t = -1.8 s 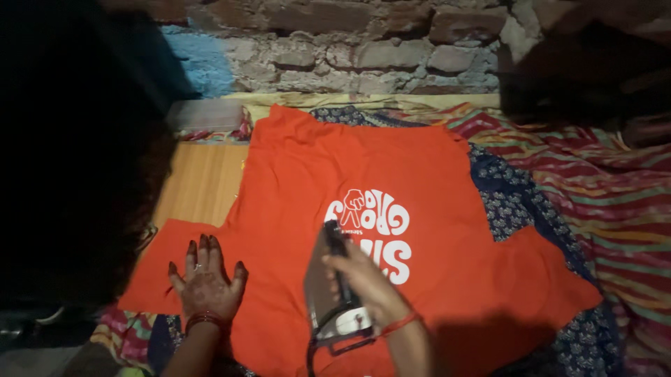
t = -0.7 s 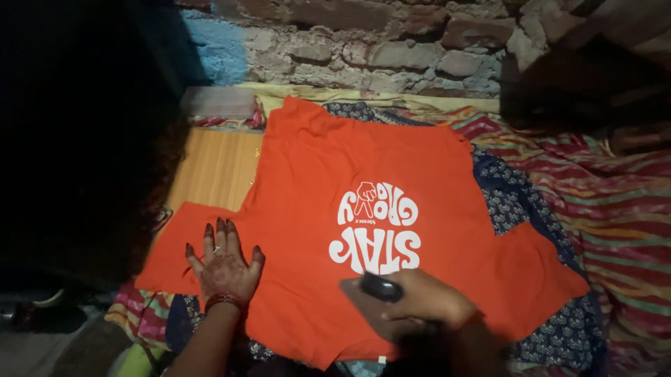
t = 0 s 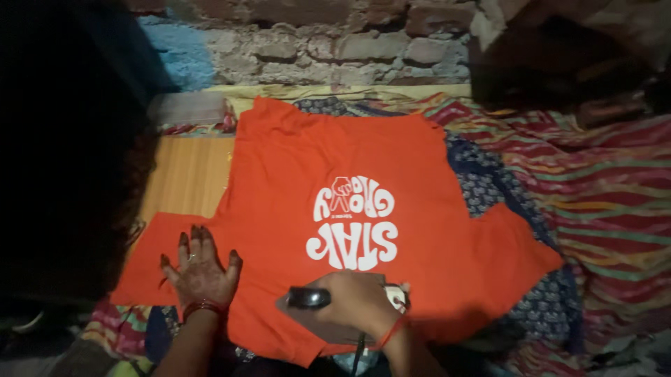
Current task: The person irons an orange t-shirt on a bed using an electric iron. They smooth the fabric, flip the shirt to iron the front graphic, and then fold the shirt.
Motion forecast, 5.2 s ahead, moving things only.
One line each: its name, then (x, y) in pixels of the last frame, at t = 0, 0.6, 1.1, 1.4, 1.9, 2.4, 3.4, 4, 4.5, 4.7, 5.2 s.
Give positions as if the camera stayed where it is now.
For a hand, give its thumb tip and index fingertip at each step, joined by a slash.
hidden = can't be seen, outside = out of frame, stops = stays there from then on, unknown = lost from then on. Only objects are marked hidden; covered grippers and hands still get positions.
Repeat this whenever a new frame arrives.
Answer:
electric iron: (338, 308) (361, 300) (345, 289) (347, 290) (348, 287) (350, 282) (290, 262) (293, 270) (299, 283) (291, 254) (313, 245)
left hand: (233, 254)/(201, 230) (231, 256)/(200, 229) (190, 267)/(168, 246) (145, 280)/(116, 278) (138, 263)/(109, 264) (263, 292)/(254, 263) (250, 316)/(241, 294) (246, 325)/(237, 293) stops
right hand: (300, 311)/(309, 301) (314, 292)/(339, 290) (320, 277)/(327, 272) (321, 280)/(330, 277) (321, 280)/(328, 272) (331, 269)/(337, 260) (255, 246)/(280, 240) (277, 256)/(282, 248) (279, 268)/(287, 254) (272, 233)/(280, 222) (302, 226)/(312, 221)

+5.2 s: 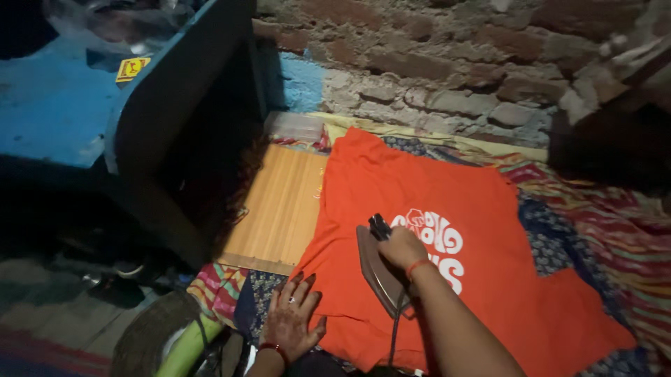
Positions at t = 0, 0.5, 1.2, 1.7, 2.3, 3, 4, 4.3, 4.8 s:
electric iron: (388, 264) (425, 311) (427, 309) (551, 308) outside (597, 316) (498, 340) (514, 315) (490, 306)
orange printed t-shirt: (428, 251) (428, 251) (393, 249) (433, 260) (415, 253) (398, 247) (403, 254) (398, 252) (398, 252)
left hand: (323, 321)/(316, 294) (340, 322)/(329, 283) (211, 255)/(187, 255) (441, 260)/(450, 253) (573, 354)/(572, 323) (392, 275)/(371, 253) (442, 240)/(441, 224) (418, 301)/(415, 258) (407, 303)/(405, 288)
right hand: (382, 245)/(389, 242) (415, 288)/(421, 283) (403, 283)/(416, 276) (551, 278)/(562, 278) outside (588, 278)/(612, 274) (476, 320)/(474, 305) (486, 292)/(493, 284) (454, 272)/(468, 284)

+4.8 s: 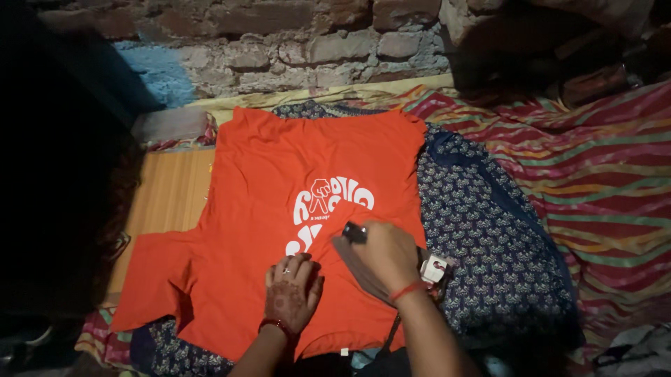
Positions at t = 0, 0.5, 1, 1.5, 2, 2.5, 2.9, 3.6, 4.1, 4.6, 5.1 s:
electric iron: (384, 262) (378, 252) (378, 243) (377, 237) (370, 232) (362, 247) (359, 255) (396, 276) (389, 258) (387, 247) (378, 241)
right hand: (340, 237)/(362, 245) (353, 220)/(365, 220) (354, 209)/(370, 209) (358, 205)/(368, 202) (347, 204)/(358, 199) (335, 232)/(344, 223) (332, 248)/(339, 239) (365, 243)/(380, 243) (369, 236)/(373, 224) (365, 223)/(371, 217) (359, 222)/(364, 214)

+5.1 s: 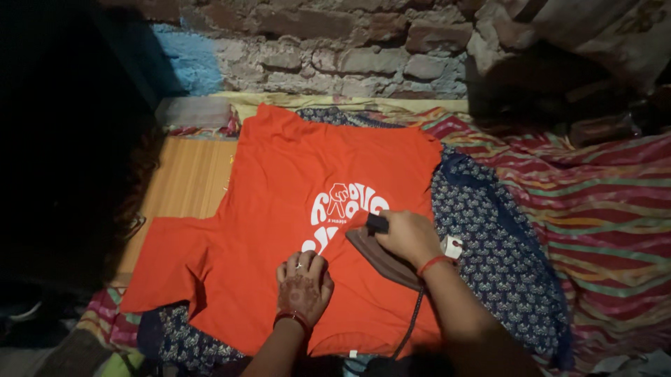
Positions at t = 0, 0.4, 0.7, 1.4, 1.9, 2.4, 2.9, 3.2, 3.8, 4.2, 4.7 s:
electric iron: (394, 251) (391, 241) (389, 239) (424, 258) (435, 291) (404, 293) (395, 248) (399, 257) (423, 291) (389, 286) (413, 276)
right hand: (378, 230)/(382, 223) (378, 210)/(385, 208) (376, 206)/(383, 206) (416, 224)/(426, 227) (418, 263)/(425, 253) (382, 272)/(388, 262) (381, 210)/(392, 212) (387, 218)/(396, 218) (409, 254)/(421, 253) (356, 257)/(375, 261) (406, 250)/(414, 240)

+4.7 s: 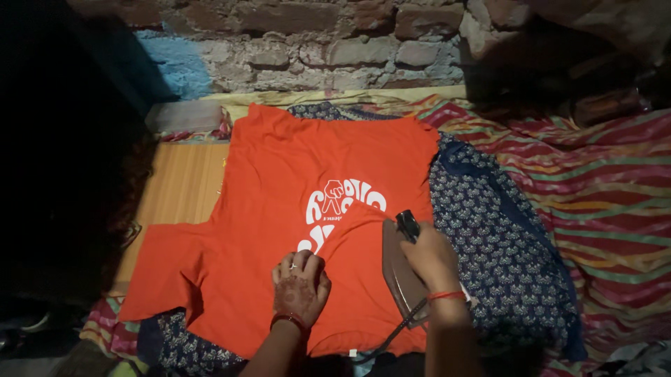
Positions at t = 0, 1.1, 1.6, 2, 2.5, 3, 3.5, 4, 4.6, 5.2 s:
electric iron: (413, 268) (406, 274) (392, 237) (407, 260) (415, 245) (410, 270) (405, 250) (400, 272) (389, 252) (389, 281)
right hand: (405, 242)/(413, 232) (381, 243)/(394, 242) (377, 200)/(390, 203) (394, 228)/(407, 229) (400, 208)/(413, 213) (390, 235)/(403, 236) (387, 216)/(401, 219) (369, 247)/(388, 248) (365, 223)/(379, 225) (356, 261)/(374, 257)

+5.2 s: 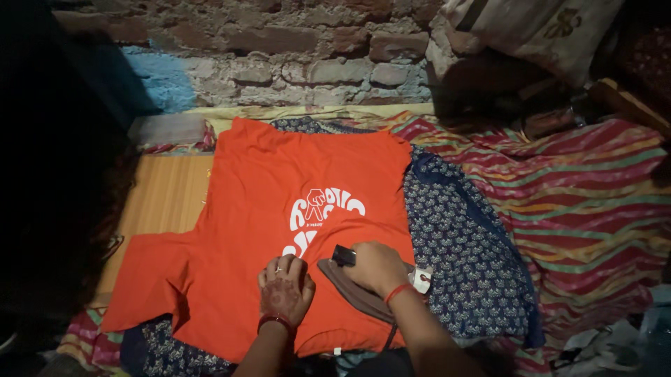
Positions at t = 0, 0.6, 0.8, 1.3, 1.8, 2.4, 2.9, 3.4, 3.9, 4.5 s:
electric iron: (369, 283) (359, 272) (373, 289) (357, 273) (381, 287) (389, 277) (437, 219) (453, 222) (485, 233) (453, 217)
right hand: (338, 264)/(355, 261) (335, 250)/(350, 249) (345, 264)/(359, 265) (332, 248)/(343, 247) (356, 249)/(372, 258) (374, 245)/(382, 239) (448, 216)/(453, 216) (469, 226)/(474, 225) (508, 235)/(508, 238) (470, 214)/(469, 217)

